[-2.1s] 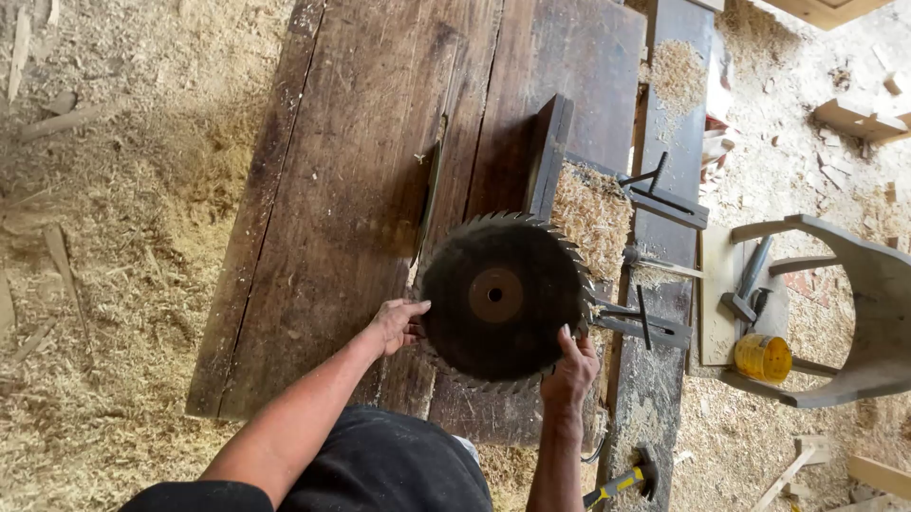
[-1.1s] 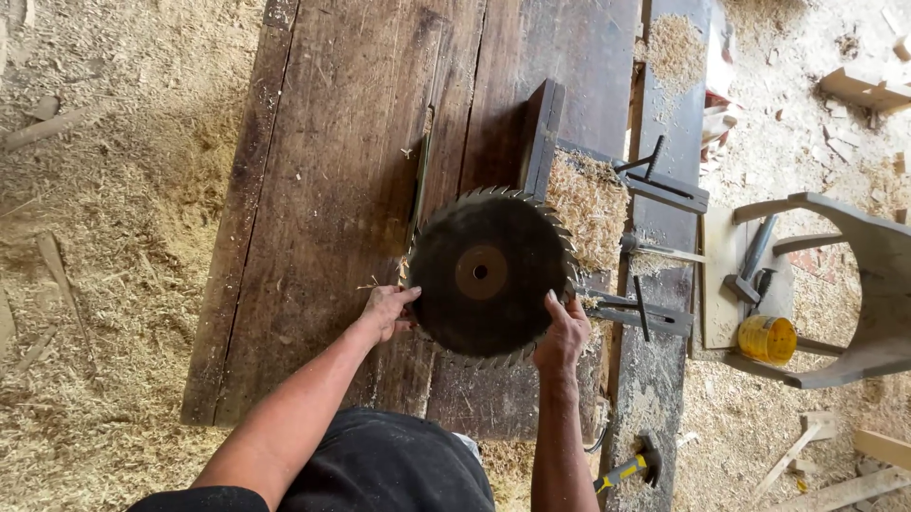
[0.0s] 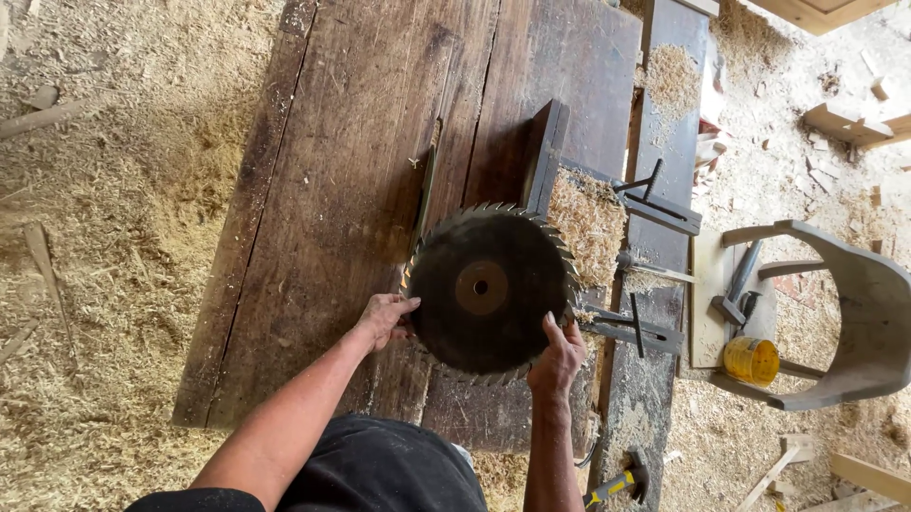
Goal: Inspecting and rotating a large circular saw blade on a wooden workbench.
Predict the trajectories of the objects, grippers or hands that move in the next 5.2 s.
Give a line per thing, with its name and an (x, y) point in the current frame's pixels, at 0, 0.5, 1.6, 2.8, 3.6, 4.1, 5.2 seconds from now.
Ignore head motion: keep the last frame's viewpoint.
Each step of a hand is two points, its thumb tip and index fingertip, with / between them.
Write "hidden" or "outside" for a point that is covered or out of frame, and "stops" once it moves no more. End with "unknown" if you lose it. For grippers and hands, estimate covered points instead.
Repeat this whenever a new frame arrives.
large dark circular saw blade: (484, 289) (483, 292) (485, 293) (486, 295) (532, 336) (545, 354) (492, 315)
left hand: (417, 299)/(414, 305) (419, 302)/(417, 310) (424, 308)/(419, 312) (423, 311)/(420, 314) (453, 347)/(454, 322) (475, 390)/(482, 393) (422, 319)/(416, 326)
right hand: (549, 315)/(545, 315) (547, 320)/(550, 318) (550, 317)/(551, 306) (551, 316)/(549, 311) (605, 372)/(592, 364) (591, 379)/(577, 363) (552, 354)/(564, 336)

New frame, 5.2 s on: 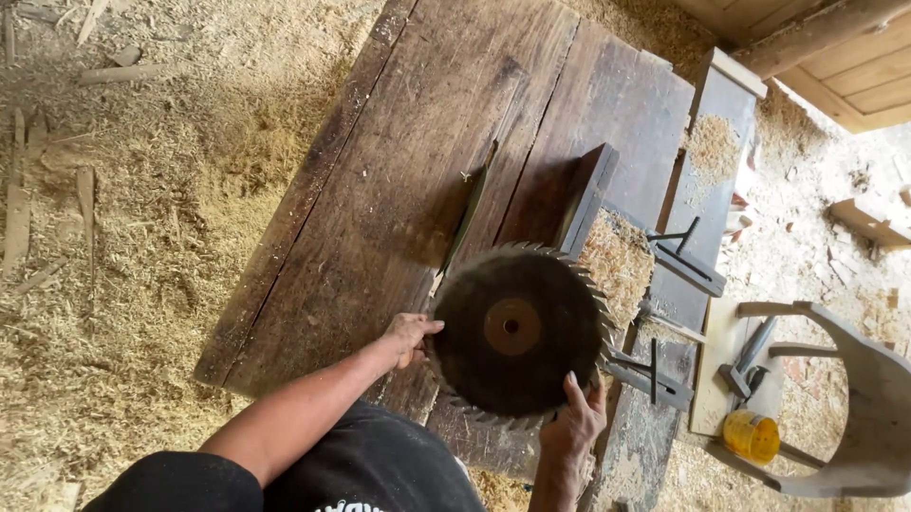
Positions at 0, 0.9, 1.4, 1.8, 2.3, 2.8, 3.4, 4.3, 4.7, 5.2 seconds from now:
large dark circular saw blade: (514, 329) (503, 311) (504, 310) (503, 310) (505, 311) (506, 313) (506, 311) (534, 340) (566, 390) (546, 369)
left hand: (441, 322)/(434, 329) (435, 313)/(433, 316) (435, 314)/(432, 318) (436, 315)/(433, 316) (436, 317)/(434, 322) (438, 318)/(434, 321) (439, 318)/(436, 321) (460, 329)/(457, 326) (519, 398)/(534, 383) (468, 352)/(476, 340)
right hand: (572, 373)/(585, 358) (560, 350)/(572, 337) (561, 347)/(568, 337) (561, 346)/(569, 337) (564, 344)/(571, 333) (564, 350)/(572, 338) (566, 344)/(574, 335) (592, 387)/(600, 375) (589, 429)/(582, 414) (601, 427)/(608, 408)

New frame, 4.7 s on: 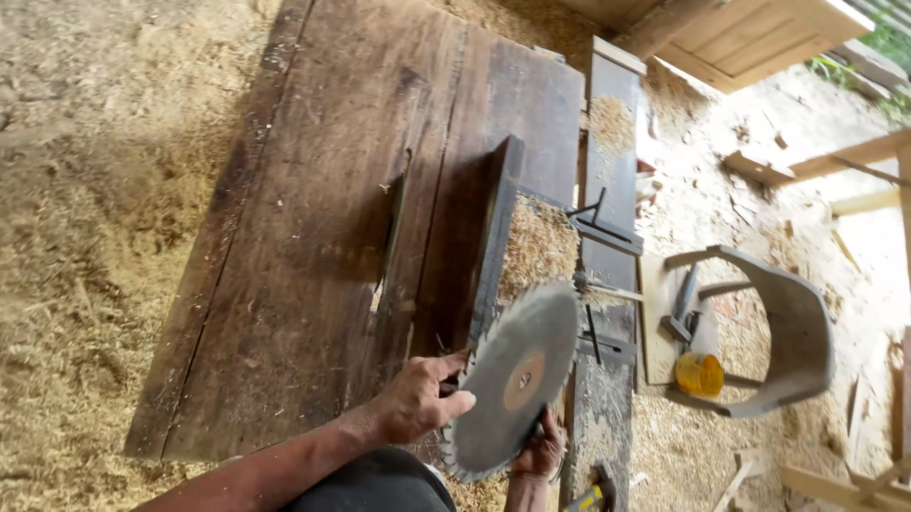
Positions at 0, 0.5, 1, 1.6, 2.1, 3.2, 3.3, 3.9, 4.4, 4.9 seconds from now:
large dark circular saw blade: (520, 380) (497, 364) (486, 347) (453, 335) (450, 335) (437, 324) stops
left hand: (466, 399)/(480, 380) (413, 367)/(419, 353) (401, 360)/(404, 351) (366, 350)/(345, 348) (444, 357)/(434, 330) (454, 342)/(431, 334) stops
right hand: (555, 411)/(546, 399) (562, 406)/(566, 387) (549, 407)/(550, 384) (512, 366)/(515, 354) (499, 363)/(503, 351) (488, 353)/(490, 341) (488, 352)/(490, 341) (485, 357)/(485, 346) (485, 363)/(484, 349) (484, 355)/(484, 343)

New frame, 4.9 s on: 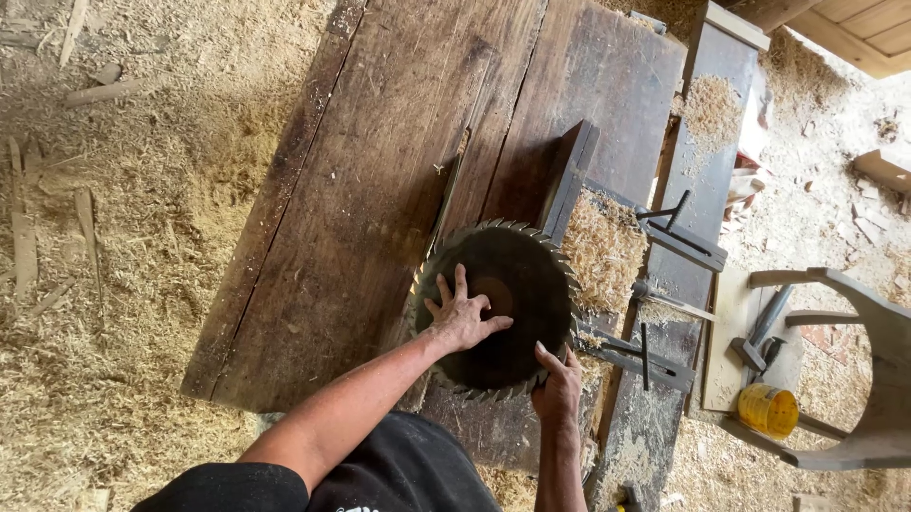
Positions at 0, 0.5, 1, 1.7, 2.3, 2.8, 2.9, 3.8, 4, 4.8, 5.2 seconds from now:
large dark circular saw blade: (492, 302) (494, 304) (516, 340) (506, 312) (500, 308) (499, 305) stops
left hand: (509, 325)/(487, 313) (507, 331)/(486, 317) (525, 401)/(506, 344) (527, 356)/(497, 320) (519, 351)/(492, 313) (519, 349)/(490, 316) (519, 349)/(490, 315) (520, 348)/(490, 312) (521, 346)/(490, 311) (522, 342)/(493, 301) (520, 347)/(494, 302)
right hand: (540, 346)/(541, 333) (537, 355)/(540, 341) (582, 389)/(586, 368) (538, 376)/(547, 355) (528, 371)/(536, 350) stops

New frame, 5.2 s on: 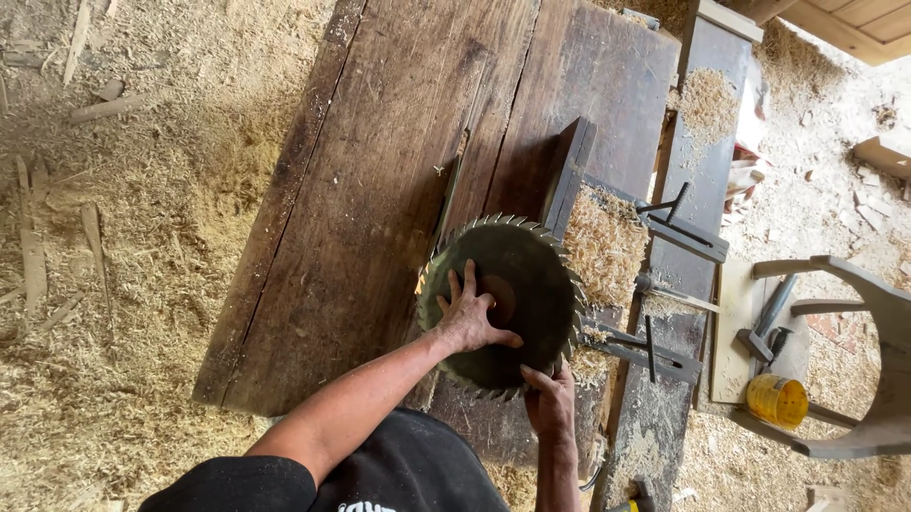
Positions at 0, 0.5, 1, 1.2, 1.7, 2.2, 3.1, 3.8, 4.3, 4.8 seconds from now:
large dark circular saw blade: (498, 302) (520, 343) (511, 323) (505, 314) (499, 312) (497, 309) (497, 306) (498, 307) (499, 307) (503, 313)
left hand: (517, 347)/(491, 304) (541, 398)/(509, 355) (528, 365)/(499, 326) (527, 354)/(498, 313) (521, 353)/(492, 313) (520, 349)/(490, 309) (518, 347)/(490, 311) (518, 344)/(490, 304) (517, 350)/(490, 313) (518, 361)/(488, 322)
right hand: (526, 369)/(531, 350) (586, 392)/(570, 381) (541, 384)/(546, 364) (533, 379)/(542, 354) (528, 372)/(533, 353) (526, 369)/(529, 352) (523, 367)/(525, 351) (524, 362)/(527, 348) (521, 371)/(520, 363) (523, 381)/(526, 366)

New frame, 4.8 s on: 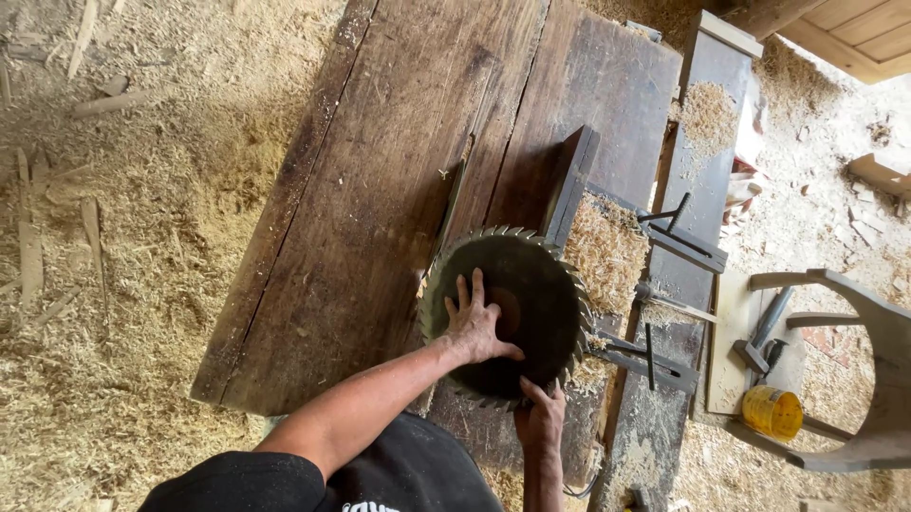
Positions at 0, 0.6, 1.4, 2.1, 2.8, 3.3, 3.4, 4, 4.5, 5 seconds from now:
large dark circular saw blade: (505, 311) (523, 332) (513, 310) stops
left hand: (519, 358)/(490, 320) (547, 372)/(514, 339) (535, 349)/(507, 320) (527, 344)/(501, 315) (523, 351)/(497, 317) (521, 346)/(499, 313) (521, 346)/(499, 311) (520, 357)/(501, 316) (522, 353)/(500, 317) (526, 347)/(503, 315)
right hand: (524, 379)/(527, 364) (598, 396)/(580, 375) (538, 374)/(546, 353) (528, 371)/(534, 351) (522, 375)/(524, 353) (522, 376)/(526, 355) (522, 373)/(526, 355) (520, 387)/(523, 371) (520, 383)/(525, 364) (524, 379)/(526, 359)

